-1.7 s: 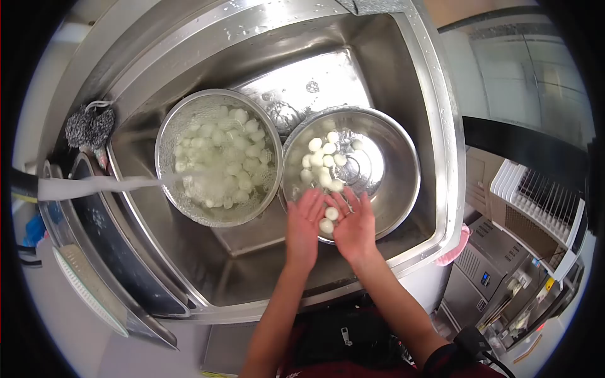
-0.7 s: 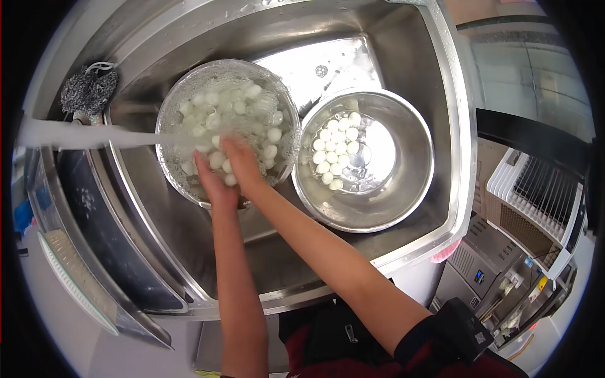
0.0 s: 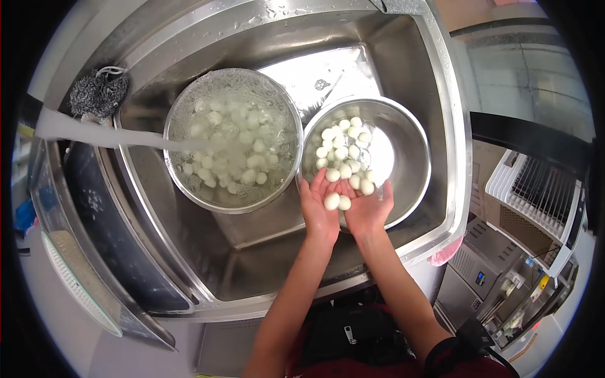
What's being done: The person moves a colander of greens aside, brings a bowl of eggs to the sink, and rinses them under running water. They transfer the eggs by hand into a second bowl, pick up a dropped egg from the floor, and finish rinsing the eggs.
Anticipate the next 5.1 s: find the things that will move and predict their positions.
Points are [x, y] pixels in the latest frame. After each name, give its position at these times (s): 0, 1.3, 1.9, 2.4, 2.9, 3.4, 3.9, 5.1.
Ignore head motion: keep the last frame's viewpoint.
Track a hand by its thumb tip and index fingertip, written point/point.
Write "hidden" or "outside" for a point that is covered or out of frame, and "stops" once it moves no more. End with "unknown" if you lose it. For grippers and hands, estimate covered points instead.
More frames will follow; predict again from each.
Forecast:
handful of peeled quail eggs: [344, 189] [237, 169] hidden hidden [242, 164] hidden hidden [350, 172]
left hand: [299, 178]/[327, 168] [198, 170]/[221, 147] [272, 192]/[284, 176] [211, 165]/[222, 156] [209, 165]/[221, 144] [286, 174]/[315, 158] [201, 164]/[206, 158] [291, 165]/[323, 148]
right hand: [388, 179]/[363, 169] [248, 138]/[231, 139] [370, 151]/[363, 141] [250, 131]/[254, 133] [266, 140]/[251, 139] [396, 167]/[374, 155] [247, 115]/[254, 102] [388, 162]/[355, 149]

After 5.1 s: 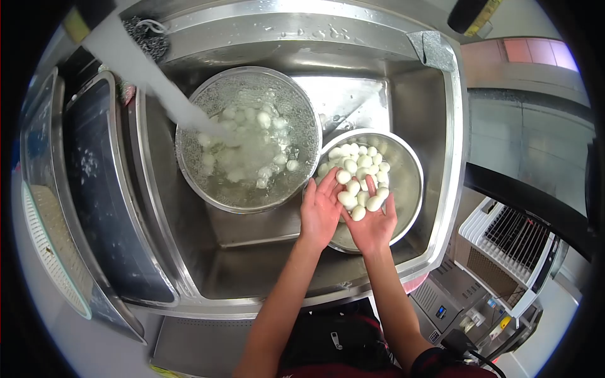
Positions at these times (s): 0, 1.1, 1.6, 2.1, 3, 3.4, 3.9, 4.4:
left hand: [309, 178]/[339, 169] [245, 181]/[244, 168] [258, 182]/[258, 169] [269, 189]/[274, 180] [352, 126]/[338, 118] [343, 132]/[335, 128] [340, 134]/[329, 134] [324, 132]/[313, 133]
right hand: [393, 193]/[367, 176] [289, 102]/[288, 83] [330, 121]/[321, 107] [360, 126]/[361, 121] [350, 136]/[347, 139] [398, 142]/[399, 140] [379, 202]/[379, 193] [463, 303]/[474, 294]

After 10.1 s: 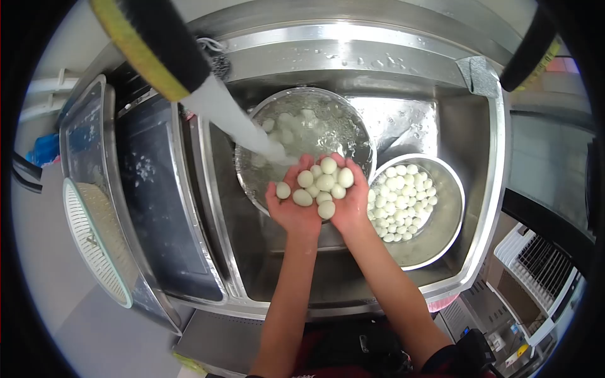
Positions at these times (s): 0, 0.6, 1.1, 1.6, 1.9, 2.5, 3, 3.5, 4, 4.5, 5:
handful of peeled quail eggs: [320, 184] hidden hidden [314, 184] [323, 182] hidden hidden [308, 178] [385, 209] hidden hidden
left hand: [271, 184]/[295, 164] [381, 229]/[385, 216] [311, 225]/[303, 211] [294, 171]/[301, 166] [293, 179]/[305, 168] [363, 227]/[372, 214] [282, 169]/[280, 165] [290, 170]/[298, 164] [339, 209]/[370, 195] [278, 180]/[268, 168] [303, 172]/[306, 173]
right hand: [350, 161]/[334, 157] [449, 224]/[436, 212] [365, 208]/[364, 189] [319, 160]/[313, 161] [341, 160]/[327, 157] [441, 201]/[427, 189] [328, 139]/[333, 130] [322, 158]/[312, 154] [426, 208]/[408, 193] [338, 149]/[340, 133] [316, 170]/[316, 169]

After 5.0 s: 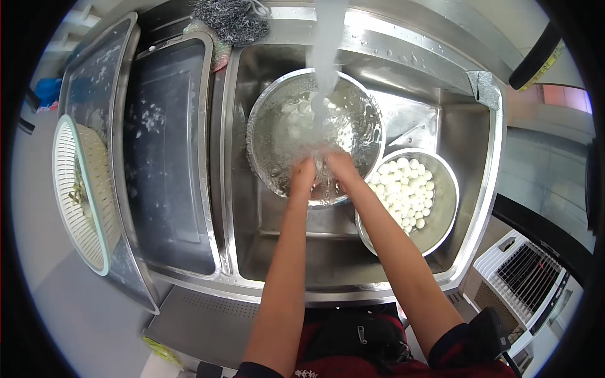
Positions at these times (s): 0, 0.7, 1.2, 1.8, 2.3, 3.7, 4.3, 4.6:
handful of peeled quail eggs: hidden [406, 198] hidden hidden [314, 172] hidden hidden hidden
left hand: [310, 152]/[311, 155] [371, 186]/[385, 184] [285, 121]/[274, 112] [314, 143]/[313, 145] [303, 146]/[314, 151] [301, 149]/[286, 136] [311, 173]/[308, 163] [320, 181]/[316, 178]
right hand: [323, 152]/[321, 153] [436, 196]/[419, 189] [338, 110]/[344, 95] [322, 144]/[326, 139] [323, 147]/[312, 154] [327, 124]/[324, 112] [335, 167]/[339, 163] [330, 180]/[331, 173]

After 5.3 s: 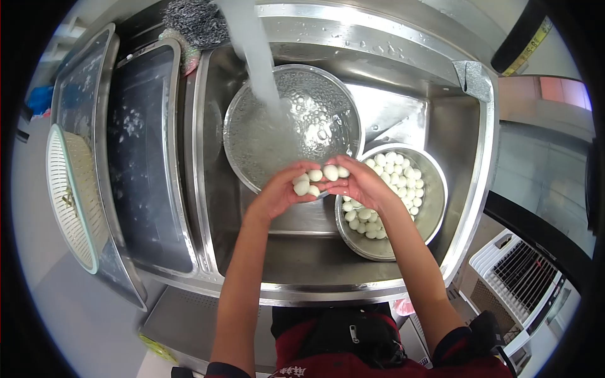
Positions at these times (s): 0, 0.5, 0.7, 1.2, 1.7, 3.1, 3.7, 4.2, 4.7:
large steel bowl: [294, 132] [294, 132] [294, 132] [294, 132] [294, 132] [319, 174] [344, 170] [337, 177] [301, 170]
left hand: [308, 172]/[319, 168] [366, 203]/[377, 197] [310, 182]/[306, 165] [285, 118]/[278, 107] [255, 203]/[253, 197] [303, 241]/[320, 240] [336, 241]/[349, 240] [317, 254]/[312, 233] [275, 269]/[240, 234]
right hand: [339, 160]/[328, 165] [401, 187]/[397, 179] [375, 162]/[375, 147] [287, 116]/[292, 109] [369, 114]/[374, 106] [303, 123]/[339, 132] [417, 124]/[444, 140] [339, 103]/[320, 111] [229, 174]/[229, 190]

